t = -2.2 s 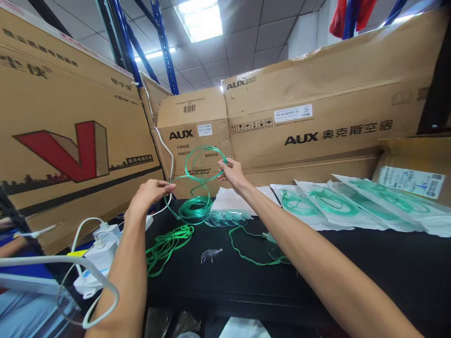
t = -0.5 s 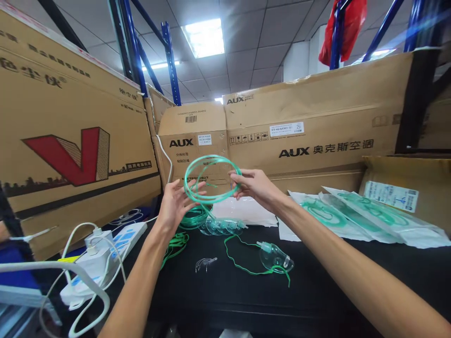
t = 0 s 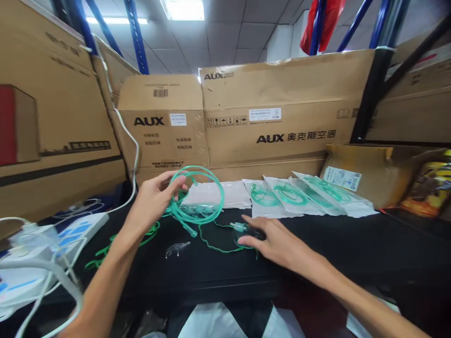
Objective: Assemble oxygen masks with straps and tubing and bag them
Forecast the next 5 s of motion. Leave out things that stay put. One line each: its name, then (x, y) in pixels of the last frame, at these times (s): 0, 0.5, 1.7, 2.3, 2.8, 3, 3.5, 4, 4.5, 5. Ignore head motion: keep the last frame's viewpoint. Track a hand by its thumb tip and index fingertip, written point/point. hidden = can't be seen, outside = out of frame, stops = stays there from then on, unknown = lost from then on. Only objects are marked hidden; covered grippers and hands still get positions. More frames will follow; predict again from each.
coiled green oxygen tubing: (198, 196) (235, 240) (225, 246) (223, 248) (223, 246) (226, 246) (227, 246) (226, 244) (227, 244) (229, 241)
clear oxygen mask with green strap: (247, 234) (308, 229) (303, 233) (308, 231) (278, 211) (264, 240) (260, 243) (256, 248) (253, 237) (250, 236)
left hand: (187, 178)/(187, 180) (219, 218)/(219, 208) (231, 254)/(228, 256) (234, 258)/(230, 261) (228, 254)/(229, 256) (231, 255)/(232, 256) (234, 248)/(238, 248) (237, 248)/(242, 247) (239, 240)/(242, 243) (236, 235)/(237, 246)
right hand: (240, 235)/(240, 214) (310, 234)/(304, 220) (238, 226)/(233, 225) (296, 236)/(298, 220) (266, 220)/(271, 206) (262, 247)/(260, 224) (258, 252)/(255, 233) (257, 257)/(252, 237) (250, 244)/(248, 227) (249, 237)/(248, 222)

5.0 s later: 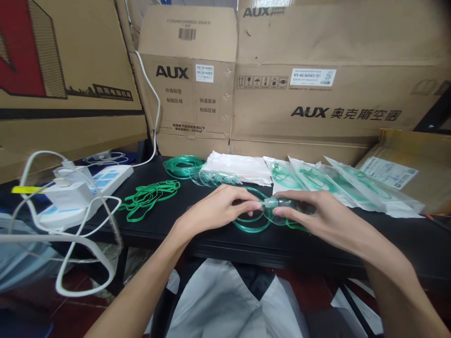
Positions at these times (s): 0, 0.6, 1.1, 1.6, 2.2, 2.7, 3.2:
clear oxygen mask with green strap: (280, 209) (275, 210) (273, 214) (277, 207) (275, 204) (278, 198) (275, 202)
left hand: (261, 205)/(260, 216) (261, 205)/(257, 215) (258, 207)/(260, 207) (260, 198)/(262, 201) (253, 195)/(255, 208) (260, 192)/(259, 207) (254, 194)/(260, 202)
right hand: (275, 210)/(271, 197) (271, 206)/(278, 221) (266, 209)/(282, 222) (277, 202)/(290, 220) (270, 204)/(276, 214) (270, 203)/(267, 189) (271, 199)/(278, 213)

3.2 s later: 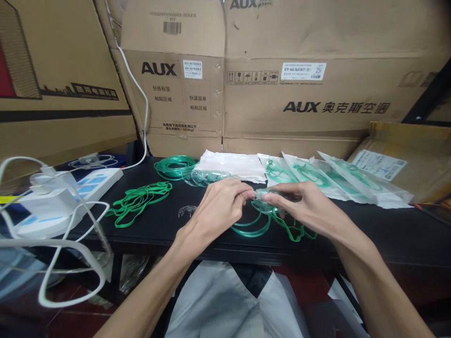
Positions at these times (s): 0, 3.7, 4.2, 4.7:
coiled green oxygen tubing: (251, 216) (311, 267) (316, 258) (329, 259)
clear oxygen mask with green strap: (266, 201) (311, 220) (306, 218) (316, 215)
right hand: (264, 198)/(272, 211) (292, 260)/(274, 254) (290, 257)/(280, 265) unknown

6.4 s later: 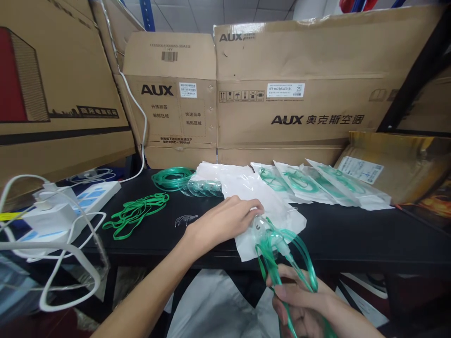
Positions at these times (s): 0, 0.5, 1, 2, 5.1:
coiled green oxygen tubing: (290, 273) (292, 273) (289, 268) (301, 268) (309, 178)
clear oxygen mask with green strap: (266, 234) (268, 229) (269, 234) (264, 220) (300, 168)
white and clear packaging pouch: (259, 207) (250, 205) (243, 201) (242, 198) (310, 179)
left hand: (260, 211)/(264, 217) (252, 212)/(264, 209) (257, 215)/(262, 214) (281, 231)/(297, 229) unknown
right hand: (274, 286)/(269, 287) (272, 269)/(270, 274) (269, 272)/(266, 277) (273, 260)/(270, 256) (307, 179)/(307, 175)

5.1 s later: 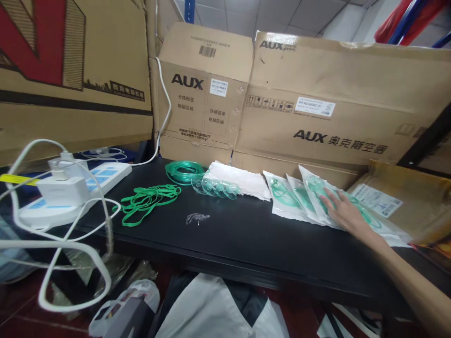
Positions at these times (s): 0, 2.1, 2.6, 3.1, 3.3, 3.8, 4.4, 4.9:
clear oxygen mask without strap: (230, 191) (217, 195) (223, 212) (234, 225) (234, 224) (240, 223) (241, 229) (241, 229)
small metal nose clip: hidden hidden (208, 237) (208, 237) (207, 237) (219, 232) (238, 228) (241, 228)
right hand: (322, 200)/(323, 195) (213, 217)/(214, 218) (220, 230)/(219, 229) (246, 229)/(244, 208) (248, 229)/(245, 211) (256, 229)/(251, 213) (253, 233)/(247, 217) (256, 231)/(249, 219)

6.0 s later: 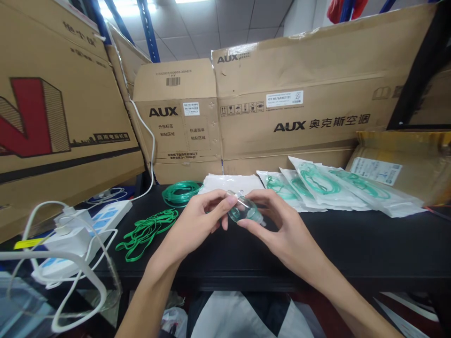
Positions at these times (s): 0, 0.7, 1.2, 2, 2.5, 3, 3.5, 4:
clear oxygen mask without strap: (245, 210) (251, 211) (255, 208) (256, 210) (256, 216) (253, 221) stops
small metal nose clip: (241, 201) (247, 203) (250, 204) (250, 206) (255, 208) (255, 218) (253, 221) (253, 216)
left hand: (239, 198)/(237, 212) (243, 204)/(247, 201) (246, 206)/(249, 204) (243, 206)/(245, 211) (257, 217)/(252, 213) (255, 220)/(252, 220) (252, 222)/(251, 226) (253, 216)/(252, 219)
right hand: (245, 217)/(246, 202) (254, 207)/(255, 204) (255, 207)/(256, 201) (253, 216)/(254, 209) (267, 203)/(267, 208) (256, 219)/(258, 221) (255, 223)/(256, 225) (255, 214)/(254, 218)

